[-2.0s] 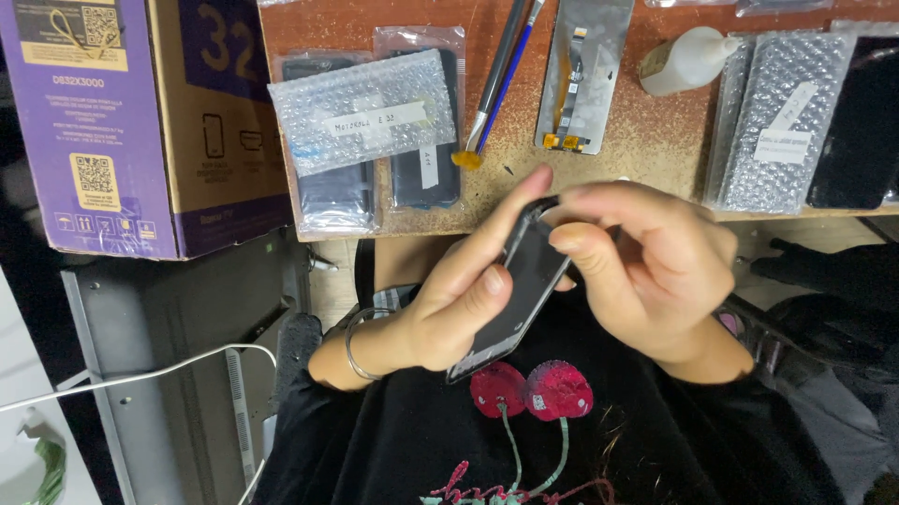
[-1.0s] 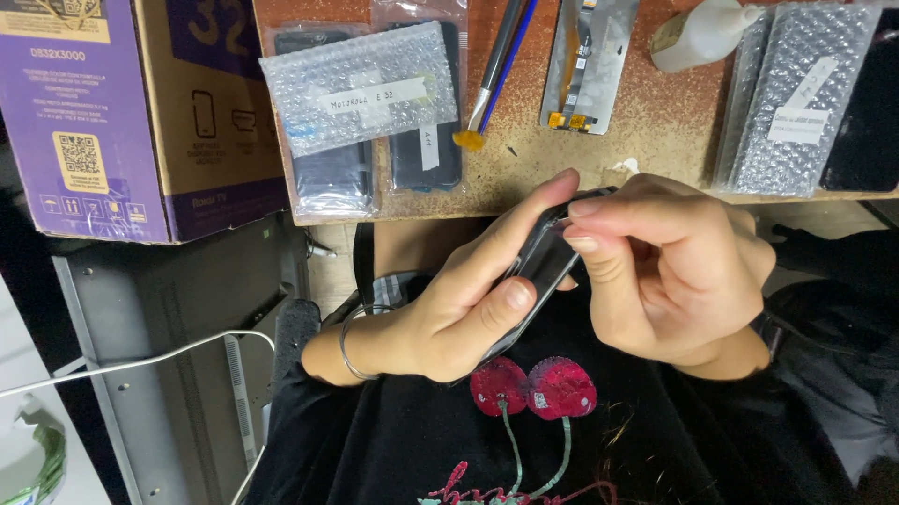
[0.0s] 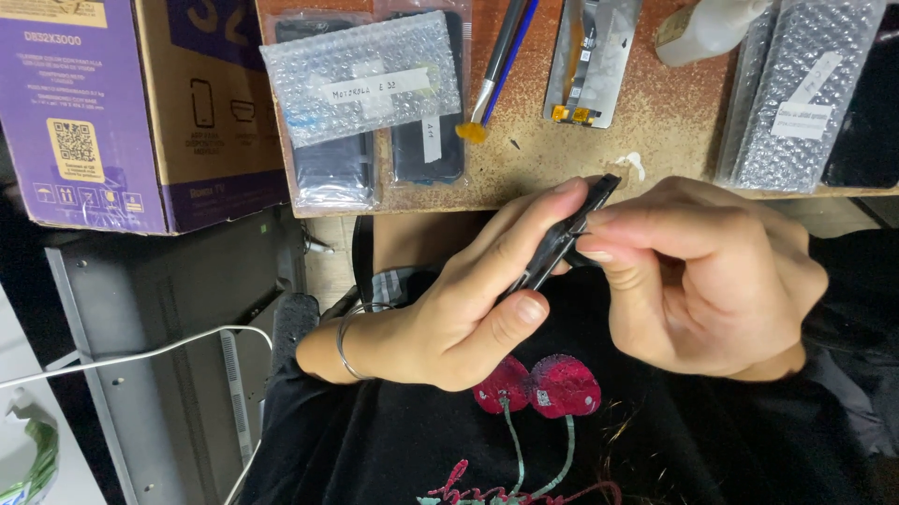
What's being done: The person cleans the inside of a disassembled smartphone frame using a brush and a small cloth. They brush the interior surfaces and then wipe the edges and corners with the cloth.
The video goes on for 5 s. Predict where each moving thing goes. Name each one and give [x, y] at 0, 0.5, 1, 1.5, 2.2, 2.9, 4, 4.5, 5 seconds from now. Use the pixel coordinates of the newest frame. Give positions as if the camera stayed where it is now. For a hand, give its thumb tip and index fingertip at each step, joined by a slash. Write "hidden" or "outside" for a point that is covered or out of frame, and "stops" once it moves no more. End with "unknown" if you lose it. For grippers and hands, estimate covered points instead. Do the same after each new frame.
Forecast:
black smartphone frame: [548, 257] [546, 265] [554, 280] [550, 283] [544, 290] [550, 296] [523, 282] [529, 291] [520, 290]
small silver pry pick: [582, 233] [588, 241] [594, 247] [597, 252] [579, 246] hidden [647, 110] [639, 113] [639, 113]
left hand: [533, 306]/[568, 194] [527, 305]/[570, 194] [539, 319]/[586, 220] [541, 322]/[586, 224] [527, 311]/[575, 218] [542, 312]/[592, 224] [509, 255]/[540, 160] [535, 267]/[559, 169] [528, 260]/[552, 165]
right hand: [597, 227]/[606, 219] [617, 267]/[586, 244] [599, 247]/[622, 231] [610, 242]/[623, 227] [594, 237]/[605, 225] [617, 287]/[578, 273] [649, 118]/[676, 102] [565, 190]/[590, 188] [556, 210]/[582, 190]

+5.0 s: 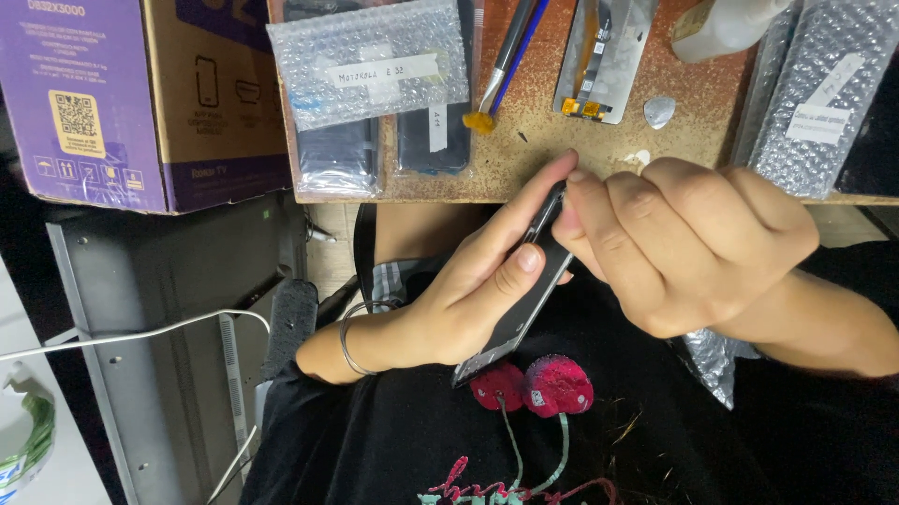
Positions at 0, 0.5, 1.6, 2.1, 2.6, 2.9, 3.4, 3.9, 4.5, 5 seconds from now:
left hand: [535, 254]/[564, 158] [524, 248]/[555, 152] [518, 263]/[555, 169] [528, 268]/[576, 179] [504, 257]/[557, 166] [503, 270]/[548, 167] [522, 269]/[549, 169] [519, 273]/[549, 171] [524, 276]/[550, 174] [516, 274]/[548, 170]
right hand: [566, 204]/[594, 184] [562, 265]/[578, 234] [586, 205]/[563, 185] [585, 210]/[560, 209] [632, 232]/[620, 237] [621, 190]/[658, 170] [544, 216]/[563, 201] [551, 232]/[567, 218] [547, 215]/[565, 201] [580, 239]/[595, 216]

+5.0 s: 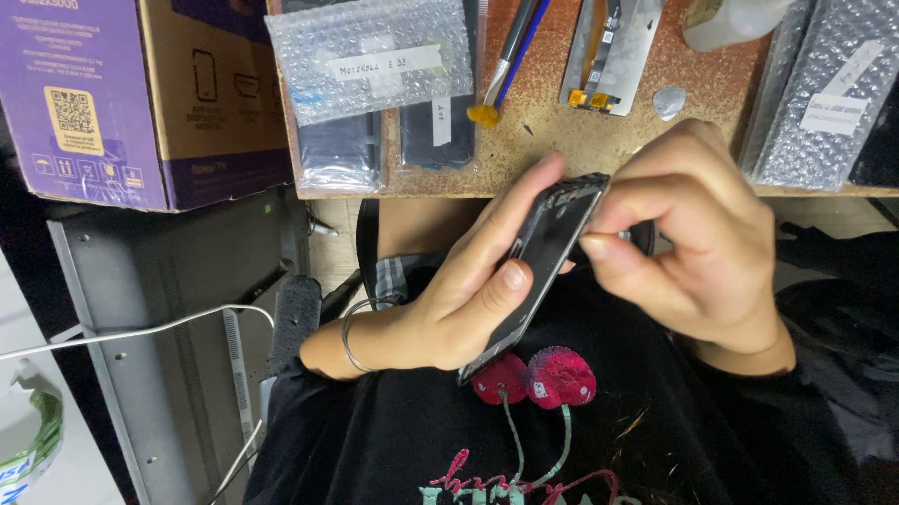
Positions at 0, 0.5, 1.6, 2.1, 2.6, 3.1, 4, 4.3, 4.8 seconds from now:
black smartphone frame: [531, 275] [536, 274] [540, 274] [540, 282] [544, 297] [548, 296] [539, 294] [546, 297] [543, 290]
left hand: [521, 275]/[554, 167] [515, 265]/[534, 159] [522, 263]/[540, 155] [484, 263]/[540, 160] [524, 282]/[564, 188] [531, 292]/[577, 195] [523, 281]/[573, 185] [526, 275]/[589, 198] [530, 253]/[589, 177]
right hand: [587, 238]/[602, 214] [730, 235]/[678, 245] [784, 242]/[739, 261] [660, 178]/[692, 167] [578, 236]/[545, 224] [596, 240]/[570, 232] [561, 216]/[567, 200] [572, 235]/[568, 203] [583, 260]/[587, 242]

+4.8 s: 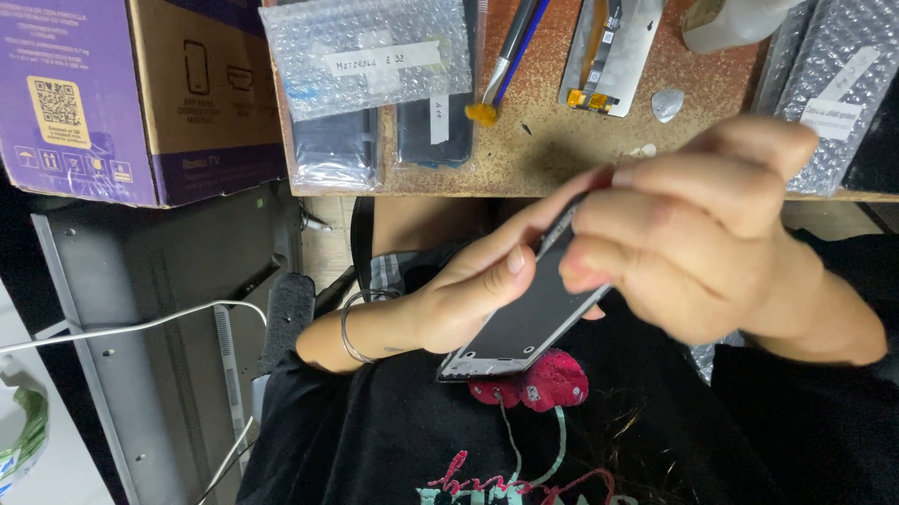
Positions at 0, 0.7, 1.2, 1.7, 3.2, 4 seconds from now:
black smartphone frame: [541, 292] [535, 268] [548, 207] [549, 209] [527, 237] [529, 235]
left hand: [529, 255]/[589, 178] [457, 252]/[576, 167] [515, 290]/[546, 168] [518, 295]/[555, 174] [452, 209]/[546, 125] [449, 211]/[541, 129]
right hand: [583, 263]/[587, 244] [734, 175]/[731, 135] [540, 271]/[552, 241] [552, 274]/[553, 252] [619, 207]/[626, 194] [654, 208]/[648, 189]

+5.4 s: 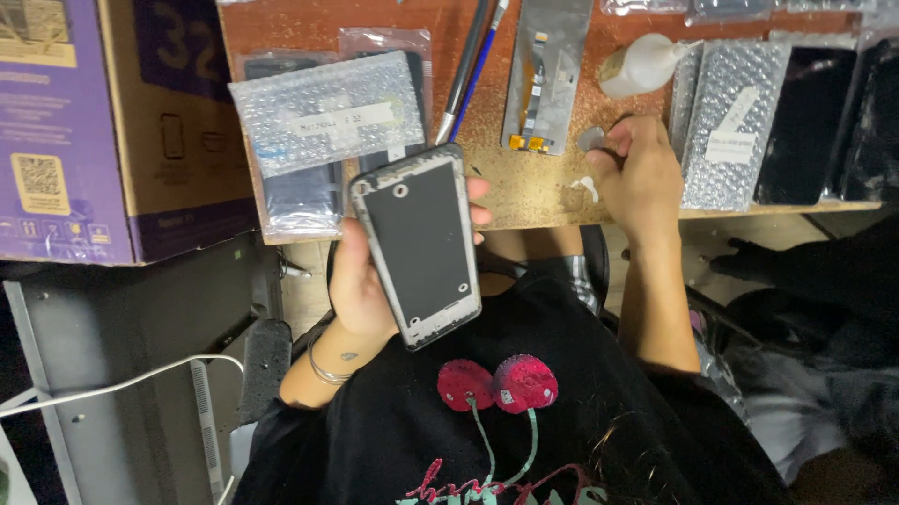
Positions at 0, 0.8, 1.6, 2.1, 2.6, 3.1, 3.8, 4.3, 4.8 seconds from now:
black smartphone frame: [420, 245] [463, 275] [472, 283] [469, 281] [471, 280] stops
small silver pry pick: [591, 139] [555, 229] [523, 227] [510, 228] [504, 232] [503, 237] [499, 241] [492, 243] [512, 249]
left hand: [348, 222]/[453, 175] [408, 282]/[510, 223] [425, 291]/[528, 259] [423, 290]/[514, 264] [426, 289]/[501, 288] [441, 304]/[516, 211] [462, 315]/[503, 219] [458, 312]/[501, 221] [425, 250]/[509, 227]
right hand: [597, 157]/[612, 139] [565, 230]/[587, 211] [540, 228]/[542, 211] [522, 228]/[526, 212] [524, 229]/[525, 212] [523, 233]/[521, 216] [515, 230]/[514, 218] [508, 237]/[505, 224] [530, 245]/[535, 223]

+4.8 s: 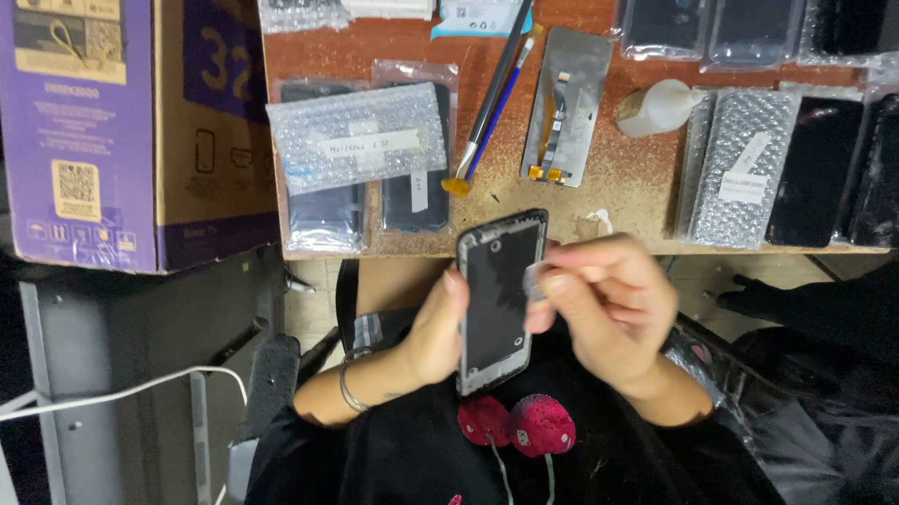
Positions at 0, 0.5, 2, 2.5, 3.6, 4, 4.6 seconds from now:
black smartphone frame: [499, 302] [482, 304] [421, 272] [432, 249] [453, 242] [471, 250] [368, 198]
small silver pry pick: [537, 279] [591, 177] [602, 182] stops
black-handled brush with yellow bristles: [497, 80] [497, 80] [628, 325] [613, 332] [705, 411] [602, 442] [571, 460]
left hand: [454, 275]/[534, 257] [425, 262]/[526, 238] [360, 250]/[448, 195] [358, 243]/[455, 183] [365, 272]/[492, 157] [379, 270]/[508, 166] [242, 227]/[398, 89]
right hand: [556, 276]/[560, 255] [594, 175]/[610, 175] [591, 305]/[580, 285] [620, 344]/[604, 317] [630, 380]/[587, 318] [584, 411]/[562, 342] [523, 407]/[502, 377]

